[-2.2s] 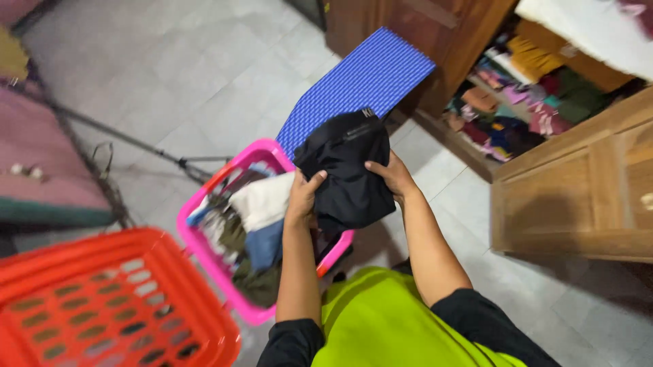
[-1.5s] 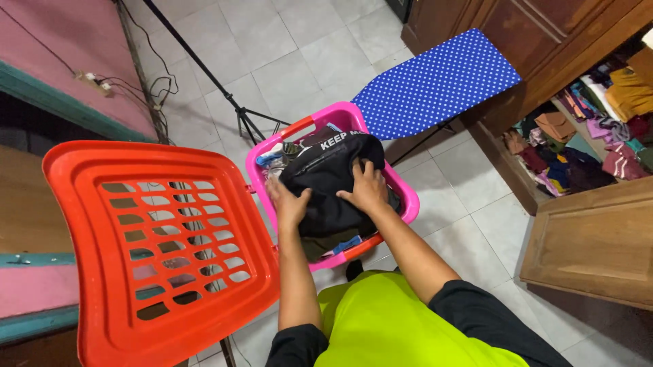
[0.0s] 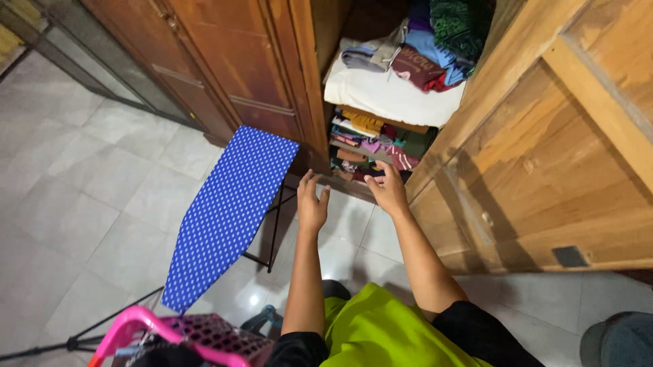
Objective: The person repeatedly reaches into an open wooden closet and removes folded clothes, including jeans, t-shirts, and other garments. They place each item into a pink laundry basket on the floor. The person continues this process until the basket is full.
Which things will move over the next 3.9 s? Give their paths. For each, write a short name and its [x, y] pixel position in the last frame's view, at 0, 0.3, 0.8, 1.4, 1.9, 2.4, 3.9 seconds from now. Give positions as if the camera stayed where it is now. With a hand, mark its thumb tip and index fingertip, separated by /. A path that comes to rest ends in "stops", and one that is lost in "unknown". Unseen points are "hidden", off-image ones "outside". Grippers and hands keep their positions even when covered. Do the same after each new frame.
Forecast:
beige garment with striped blue band: [372, 53] [372, 53] [372, 53] [358, 62] [374, 69] [385, 111] [287, 316]
left hand: [328, 187]/[320, 173] [331, 141]/[324, 130] [332, 82]/[331, 75] [341, 59]/[340, 56] [331, 53]/[346, 57] [365, 97]/[368, 80] [247, 307]/[241, 277]
right hand: [365, 176]/[376, 160] [375, 137]/[388, 123] [373, 79]/[391, 73] [376, 58]/[376, 64] [415, 86]/[410, 77] [423, 123]/[422, 123] [325, 268]/[307, 258]

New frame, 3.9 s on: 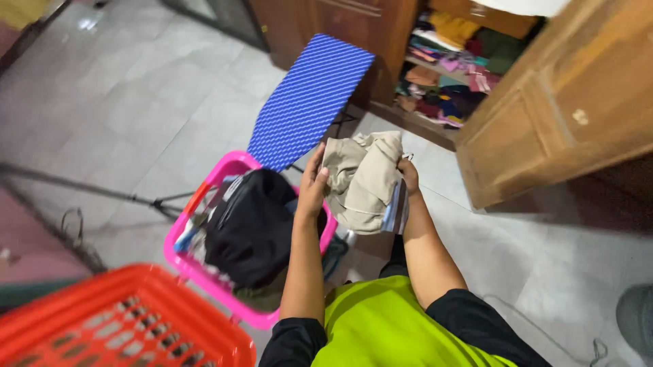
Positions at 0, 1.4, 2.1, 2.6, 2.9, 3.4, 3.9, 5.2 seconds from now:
beige garment with striped blue band: [365, 181] [265, 241] [221, 243] stops
left hand: [327, 169]/[322, 146] [244, 243]/[212, 229] [390, 97]/[364, 73] [463, 37]/[445, 12] outside outside outside outside
right hand: [396, 161]/[378, 151] [271, 228]/[265, 202] [437, 93]/[464, 64] [501, 30]/[536, 7] outside outside outside [494, 6]/outside

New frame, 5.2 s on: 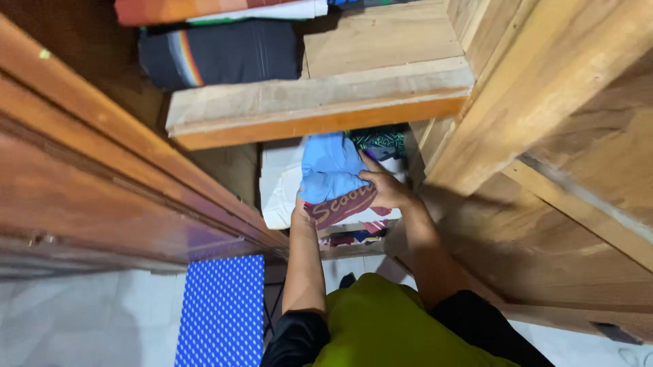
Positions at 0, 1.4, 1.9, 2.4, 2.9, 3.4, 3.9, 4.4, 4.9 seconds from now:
bundle of light blue and maroon shirts: [337, 183] outside outside outside outside outside outside stops
left hand: [309, 172]/[324, 165] outside outside outside outside outside outside outside [317, 242]/[287, 222]
right hand: [359, 201]/[357, 179] outside outside outside outside outside outside [351, 345]/[355, 313] [345, 226]/[358, 197]

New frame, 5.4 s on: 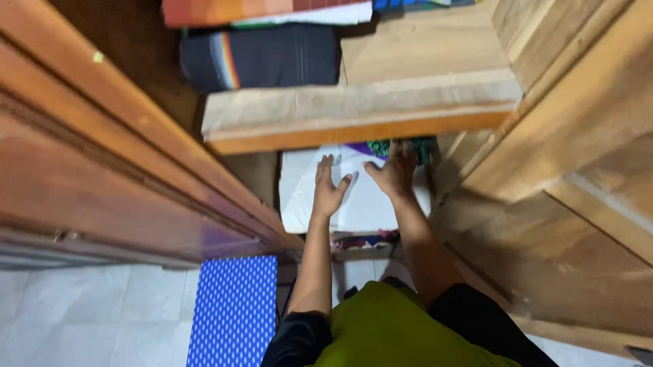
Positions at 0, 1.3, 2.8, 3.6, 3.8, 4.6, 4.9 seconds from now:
bundle of green patterned and purple clothes: [388, 151] [392, 151] outside outside outside outside outside
left hand: [350, 176]/[329, 154] [337, 149]/[335, 134] outside outside outside outside outside
right hand: [364, 162]/[392, 132] [407, 140]/[426, 121] outside outside outside outside outside

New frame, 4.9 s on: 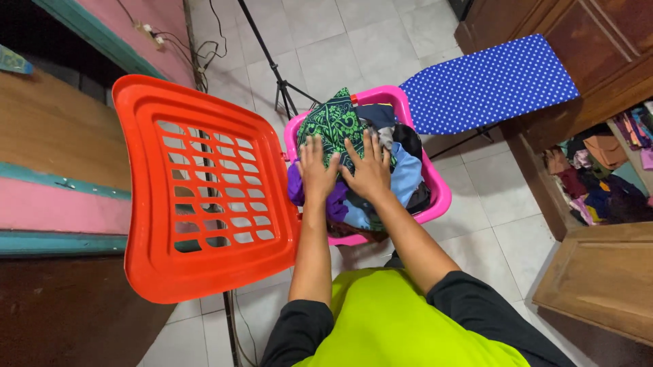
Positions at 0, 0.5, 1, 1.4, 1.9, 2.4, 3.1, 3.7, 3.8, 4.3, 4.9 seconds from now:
bundle of green patterned and purple clothes: [332, 148] [329, 144] [336, 142] [370, 157] stops
left hand: [335, 154]/[314, 136] [344, 161]/[323, 138] [361, 158]/[339, 136] [483, 153]/[475, 128] outside outside outside outside outside [642, 118]/[644, 121] [513, 135]/[500, 122]
right hand: [339, 168]/[347, 140] [344, 178]/[353, 146] [373, 182]/[377, 161] [549, 190]/[548, 186] outside outside outside outside outside outside [576, 135]/[572, 133]

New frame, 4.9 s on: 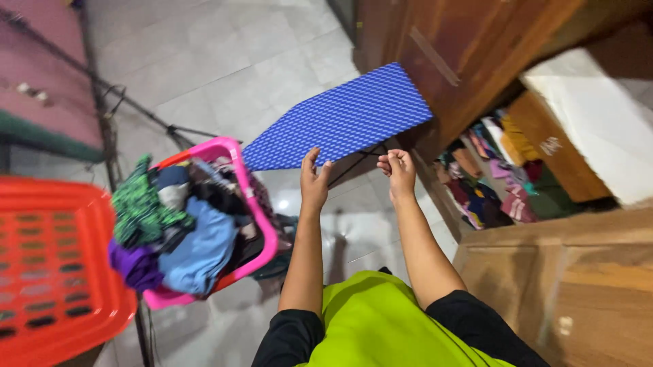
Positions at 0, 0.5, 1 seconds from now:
bundle of green patterned and purple clothes: [145, 219] [145, 219] [145, 233]
left hand: [327, 161]/[318, 149] [199, 201]/[181, 186] [172, 214]/[166, 217]
right hand: [390, 153]/[389, 151] [283, 170]/[284, 166] [204, 204]/[214, 187]

